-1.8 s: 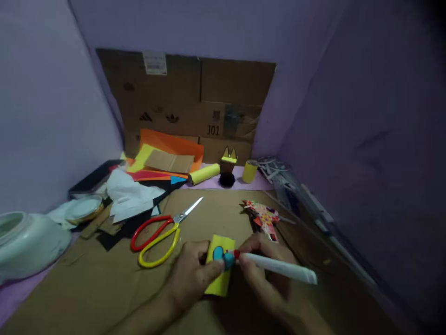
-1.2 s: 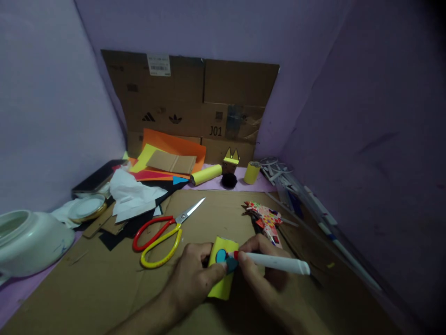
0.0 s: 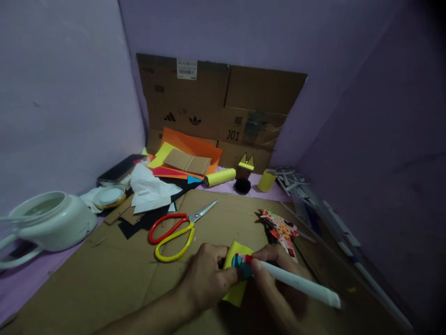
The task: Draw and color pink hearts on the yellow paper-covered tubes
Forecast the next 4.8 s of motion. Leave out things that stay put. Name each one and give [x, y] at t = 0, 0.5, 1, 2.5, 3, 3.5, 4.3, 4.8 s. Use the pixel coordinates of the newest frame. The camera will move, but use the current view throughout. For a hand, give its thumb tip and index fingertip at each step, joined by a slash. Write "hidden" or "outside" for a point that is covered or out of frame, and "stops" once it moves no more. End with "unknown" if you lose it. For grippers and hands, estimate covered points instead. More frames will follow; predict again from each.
flattened yellow paper-covered tube: [238, 274] [237, 275] [238, 274] [236, 270] [232, 263] [230, 262] [234, 268] [234, 269]
blue paper heart cutout: [241, 266] [240, 265] [240, 264] [241, 264] [237, 256] [234, 255] [239, 259] [238, 259]
white marker with red band: [291, 279] [286, 283] [289, 283] hidden hidden hidden [291, 263] [283, 262]
left hand: [250, 270]/[239, 277] [246, 270]/[238, 278] [244, 271]/[238, 278] [243, 268]/[236, 273] [241, 264]/[235, 268] [237, 260]/[233, 263] [245, 264]/[240, 268] [246, 265]/[239, 271]

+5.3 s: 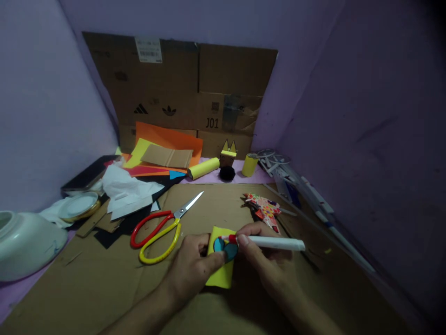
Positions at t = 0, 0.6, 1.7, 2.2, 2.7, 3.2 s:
flattened yellow paper-covered tube: [222, 259] [221, 257] [222, 254] [220, 242] [222, 246] [224, 250]
left hand: [231, 253]/[225, 259] [230, 252]/[227, 256] [232, 248]/[232, 244] [235, 255]/[229, 236] [237, 254]/[233, 238] [236, 246]/[234, 242]
right hand: [239, 234]/[237, 242] [242, 234]/[240, 243] [240, 240]/[243, 218] [240, 239]/[246, 225] stops

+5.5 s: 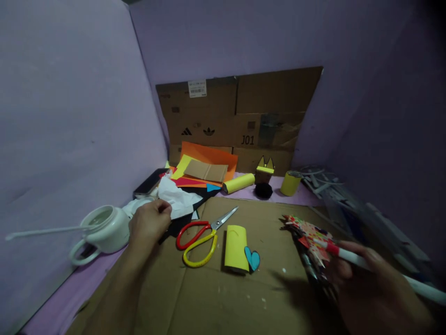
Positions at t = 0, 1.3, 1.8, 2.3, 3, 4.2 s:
flattened yellow paper-covered tube: [236, 248] [294, 285] [272, 282] stops
blue paper heart cutout: [252, 259] [303, 307] [289, 293] stops
white marker with red band: hidden hidden hidden hidden [351, 280] [330, 275]
left hand: [170, 207]/[171, 210] [305, 311]/[281, 259] [232, 242]/[231, 228] [172, 204]/[173, 203] [265, 262]/[268, 266] [271, 267]/[275, 270]

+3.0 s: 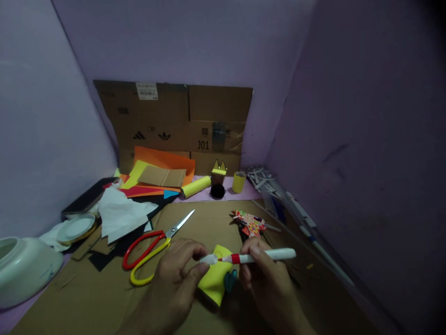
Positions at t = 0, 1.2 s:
white marker with red band: [259, 256] [248, 257]
right hand: [251, 245]/[243, 259] [240, 244]/[230, 257]

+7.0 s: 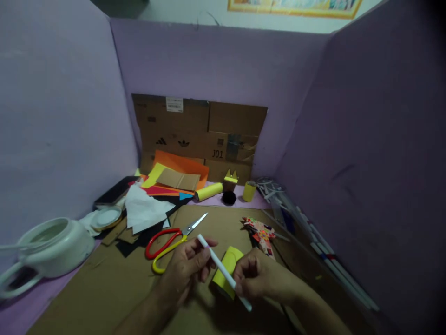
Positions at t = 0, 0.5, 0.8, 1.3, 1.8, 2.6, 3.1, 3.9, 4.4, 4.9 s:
flattened yellow paper-covered tube: [228, 271] [228, 271] [228, 271] [228, 271] [228, 271] [228, 271] [228, 271] [222, 255] [220, 255] [229, 266]
blue paper heart cutout: [241, 279] [241, 279] [241, 279] [241, 279] [241, 279] [241, 279] [241, 279] [228, 262] [239, 259] [232, 264]
white marker with pink band: [226, 275] [246, 304] [247, 300] [247, 302] [247, 257] [275, 241] [283, 235] [255, 246] [265, 243] [259, 251]
pink marker's white cap: [203, 241] [215, 263] [216, 266] [217, 266] [215, 267] [208, 258] [209, 243] hidden hidden hidden
left hand: [213, 246]/[214, 243] [225, 266]/[222, 264] [223, 263]/[220, 265] [221, 259]/[219, 261] [229, 276]/[229, 277] [204, 245]/[195, 265] [217, 243]/[216, 234] [229, 266]/[215, 232] [229, 263]/[226, 238] [236, 267]/[236, 250]
right hand: [240, 293]/[238, 296] [231, 281]/[221, 308] [232, 283]/[229, 308] [233, 282]/[230, 306] [248, 258]/[243, 251] [270, 241]/[269, 238] [279, 226]/[275, 233] [231, 259]/[246, 258] [236, 253]/[258, 259] [230, 256]/[253, 267]

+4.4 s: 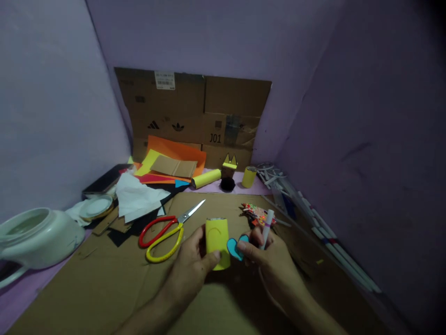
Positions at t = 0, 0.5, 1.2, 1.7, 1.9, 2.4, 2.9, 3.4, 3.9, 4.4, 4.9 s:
flattened yellow paper-covered tube: [217, 244] [225, 253] [223, 257] [222, 257] [223, 258] [221, 261] [222, 261] [223, 259] [222, 263] [214, 260] [217, 259]
blue paper heart cutout: [238, 247] [229, 251] [225, 255] [228, 255] [228, 256] [227, 258] [225, 258] [225, 255] [225, 256] [220, 255] [221, 254]
white marker with pink band: [266, 231] [259, 239] [255, 237] [253, 243] [253, 246] [253, 250] [251, 250] [252, 240] [256, 240] [251, 239] [263, 232]
left hand: [226, 253]/[223, 226] [234, 257]/[234, 238] [230, 251]/[233, 236] [228, 251]/[233, 242] [229, 254]/[233, 243] [228, 253]/[231, 249] [225, 251]/[227, 248] [229, 249]/[230, 246] [232, 254]/[234, 247] [227, 251]/[226, 249] [229, 250]/[225, 251]
right hand: [234, 242]/[258, 247] [228, 245]/[252, 256] [232, 243]/[248, 256] [230, 247]/[246, 261] [230, 251]/[245, 265] [230, 252]/[246, 268] [227, 252]/[245, 268] [226, 250]/[248, 257] [228, 251]/[252, 259] [232, 246]/[242, 257] [245, 234]/[247, 244]

